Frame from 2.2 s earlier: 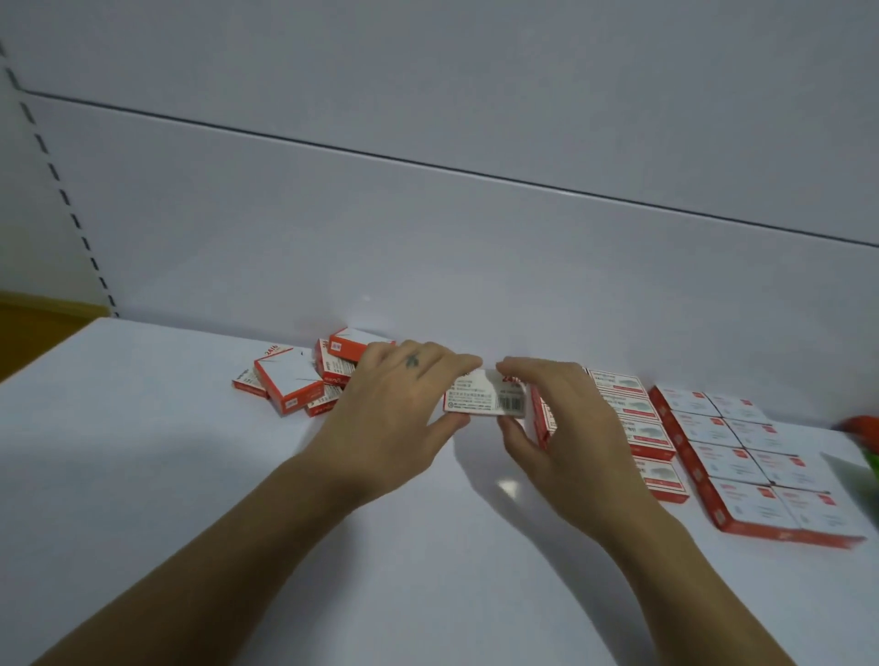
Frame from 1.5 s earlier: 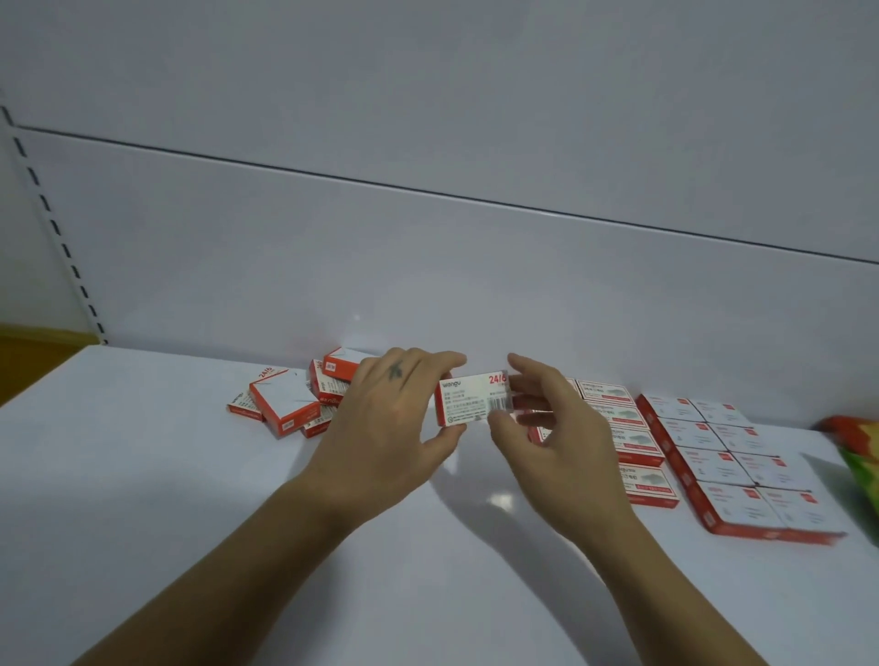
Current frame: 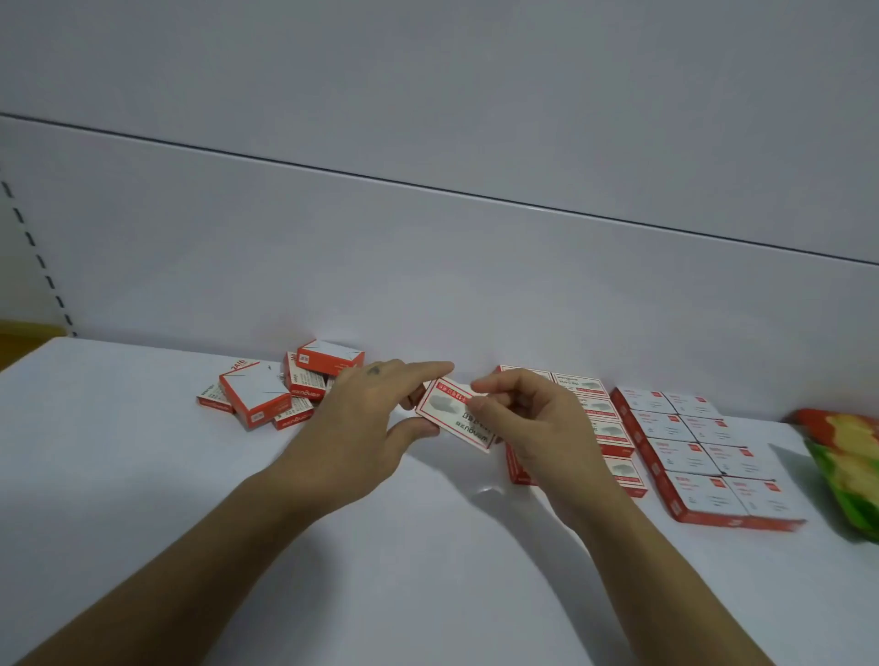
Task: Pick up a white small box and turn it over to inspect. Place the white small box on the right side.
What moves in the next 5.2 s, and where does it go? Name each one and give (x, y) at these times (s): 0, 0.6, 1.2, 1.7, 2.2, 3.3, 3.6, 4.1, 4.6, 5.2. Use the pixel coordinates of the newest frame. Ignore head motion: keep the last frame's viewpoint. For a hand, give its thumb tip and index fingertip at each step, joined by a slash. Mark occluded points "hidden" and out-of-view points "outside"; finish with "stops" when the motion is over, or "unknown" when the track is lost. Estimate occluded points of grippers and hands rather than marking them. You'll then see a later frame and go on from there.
small white and red printed staple box: (457, 412) (465, 390) (509, 436) (625, 453) (613, 460) stops
small plain white box with red sides: (254, 393) (254, 393) (254, 393) (254, 393) (254, 393) (263, 388) (265, 387) (321, 356) (397, 391) (396, 382)
left hand: (437, 419)/(452, 357) (465, 429)/(459, 365) (494, 470)/(497, 402) (512, 510)/(520, 440) (517, 515)/(526, 454) (316, 382)/(285, 325) (298, 409)/(262, 347) (351, 386)/(323, 304) (419, 431)/(407, 345) (379, 359)/(376, 369)
right hand: (472, 399)/(471, 387) (463, 405)/(463, 391) (521, 460)/(503, 408) (644, 479)/(626, 437) (623, 475)/(606, 448) (385, 438)/(391, 386) (376, 451)/(382, 396) (388, 420)/(396, 374) (408, 401)/(402, 387) (434, 363)/(414, 371)

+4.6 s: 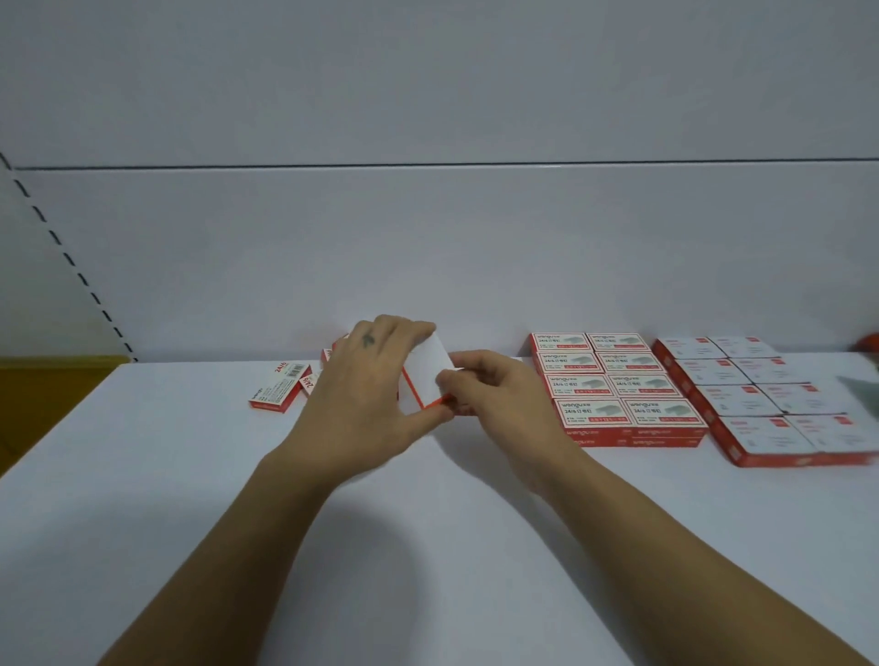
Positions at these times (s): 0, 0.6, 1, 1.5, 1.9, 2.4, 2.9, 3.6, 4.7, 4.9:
small plain white box with red sides: (429, 371) (427, 362) (434, 355) (443, 347) (466, 337) (667, 364) (812, 406) (711, 343) (697, 340) (695, 339)
left hand: (456, 407)/(433, 326) (408, 343)/(407, 353) (437, 367)/(415, 323) (419, 336)/(408, 327) (455, 334)/(451, 313) (665, 389)/(652, 344) (831, 441)/(809, 382) (745, 401)/(705, 352) (574, 369)/(540, 325) (473, 380)/(442, 342)
right hand: (441, 380)/(434, 367) (462, 339)/(443, 350) (460, 361)/(460, 338) (449, 368)/(457, 354) (487, 340)/(474, 313) (694, 392)/(691, 316) (835, 432)/(830, 397) (736, 340)/(727, 332) (611, 340)/(596, 272) (510, 366)/(493, 301)

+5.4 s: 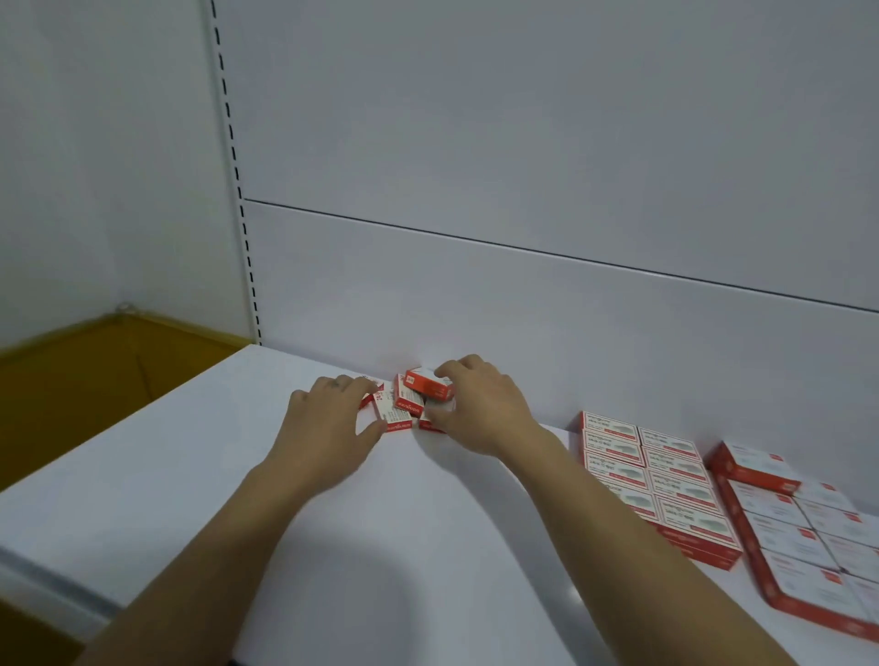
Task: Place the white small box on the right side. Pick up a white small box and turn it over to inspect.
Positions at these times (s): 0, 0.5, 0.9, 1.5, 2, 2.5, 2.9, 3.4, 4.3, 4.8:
small plain white box with red sides: (430, 383) (434, 384) (434, 384) (545, 394) (694, 461) (670, 476) (666, 476) (684, 472) (687, 470) (843, 462)
left hand: (389, 411)/(377, 376) (398, 411)/(392, 382) (402, 415)/(397, 386) (515, 412)/(510, 367) (698, 479)/(678, 413) (690, 504)/(674, 433) (677, 510)/(680, 450) (702, 502)/(690, 440) (688, 494)/(691, 437) (734, 499)/(709, 452)
right hand: (426, 402)/(436, 367) (426, 379)/(436, 372) (429, 389)/(439, 374) (557, 411)/(562, 382) (731, 489)/(725, 451) (704, 503)/(702, 459) (677, 488)/(704, 445) (734, 478)/(697, 464) (702, 502)/(700, 445) (872, 487)/(855, 449)

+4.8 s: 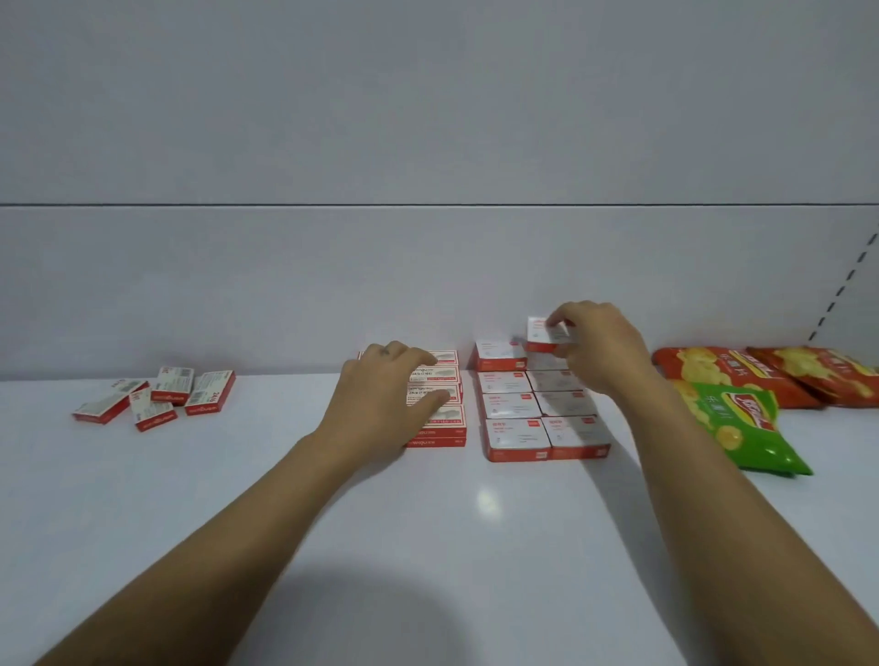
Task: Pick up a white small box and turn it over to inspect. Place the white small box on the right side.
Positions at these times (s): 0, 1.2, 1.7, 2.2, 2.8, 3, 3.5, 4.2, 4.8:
small plain white box with red sides: (549, 332) hidden (545, 351) stops
small white and red printed staple box: (210, 390) (210, 390) (210, 390) (210, 390) (214, 400) (221, 400) (238, 387) (270, 397) (251, 400)
left hand: (446, 387)/(433, 354) (425, 403)/(405, 360) (239, 413)/(211, 373) (147, 406)/(126, 370) (159, 413)/(166, 383) (152, 403)/(154, 373) (159, 396)/(153, 344) (234, 426)/(224, 347) (228, 425)/(227, 378)
right hand: (560, 345)/(548, 319) (469, 367)/(476, 312) (295, 404)/(300, 340) (184, 415)/(205, 380) (166, 412)/(209, 402) (183, 403)/(215, 386) (213, 397)/(216, 344) (260, 416)/(244, 348) (188, 415)/(244, 366)

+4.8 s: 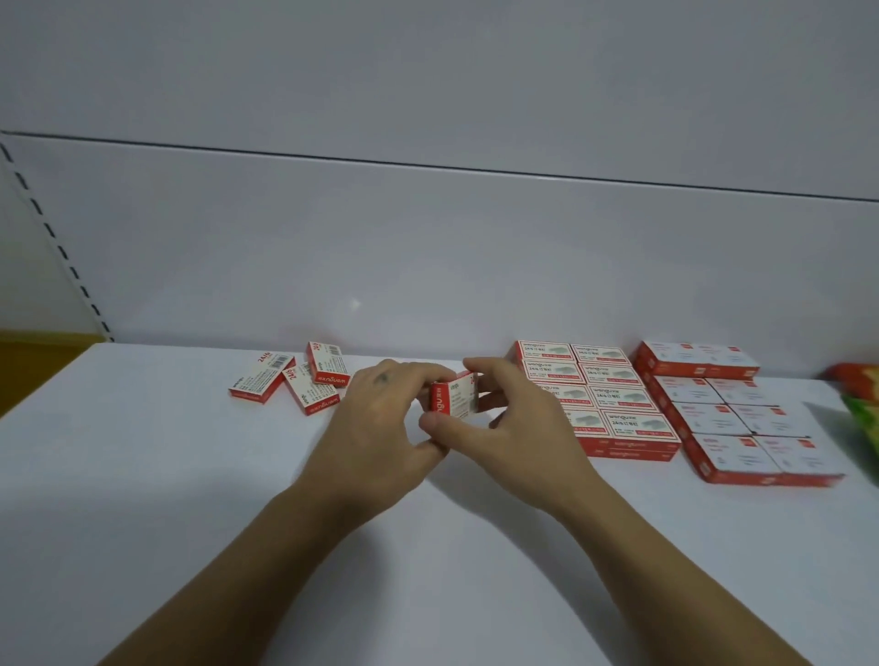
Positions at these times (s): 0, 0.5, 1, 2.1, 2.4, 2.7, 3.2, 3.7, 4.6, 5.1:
small white and red printed staple box: (452, 395) (446, 387) (451, 389) (601, 381) (685, 378) (678, 382) (680, 382) (684, 386) (588, 433) (570, 463)
left hand: (453, 426)/(448, 372) (444, 418)/(430, 367) (438, 403)/(416, 327) (612, 407)/(602, 347) (678, 413)/(645, 348) (686, 428)/(652, 376) (685, 445)/(643, 402) (664, 428)/(625, 385) (617, 460)/(574, 397) (569, 481)/(533, 437)
right hand: (425, 415)/(457, 358) (468, 390)/(445, 372) (465, 389)/(453, 394) (623, 406)/(615, 360) (714, 393)/(702, 368) (701, 393)/(693, 371) (704, 392)/(701, 377) (708, 395)/(710, 378) (610, 457)/(594, 406) (594, 470)/(582, 449)

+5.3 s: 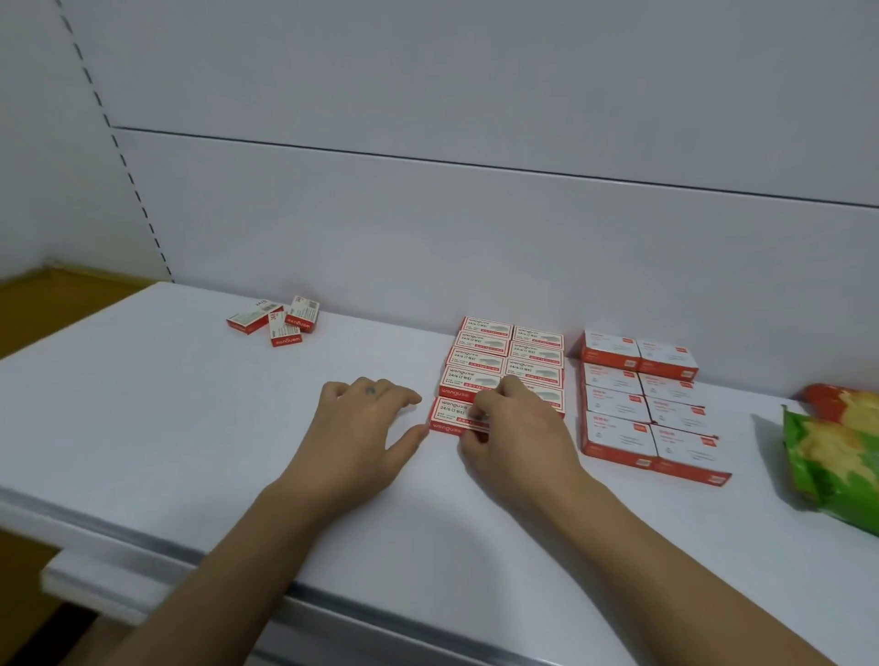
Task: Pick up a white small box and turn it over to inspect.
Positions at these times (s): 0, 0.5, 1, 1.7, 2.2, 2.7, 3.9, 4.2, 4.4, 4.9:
small white and red printed staple box: (461, 416) (457, 415) hidden hidden (442, 402) stops
small white and red printed staple box: (302, 312) (302, 312) (302, 312) (299, 306) (375, 280) (436, 319) (432, 332) (433, 330) (415, 339) (429, 345)
left hand: (430, 418)/(424, 387) (431, 405)/(425, 361) (280, 343)/(272, 307) (234, 310)/(232, 281) (329, 292)/(331, 243) (413, 338)/(423, 297) (398, 316)/(421, 334) (417, 337)/(428, 335) (401, 324)/(421, 325) (421, 352)/(425, 321)
right hand: (462, 413)/(464, 399) (447, 405)/(458, 393) (307, 346)/(321, 311) (299, 318)/(309, 314) (387, 291)/(384, 260) (451, 332)/(445, 296) (422, 352)/(441, 315) (403, 361)/(440, 324) (409, 349)/(430, 344) (434, 366)/(437, 320)

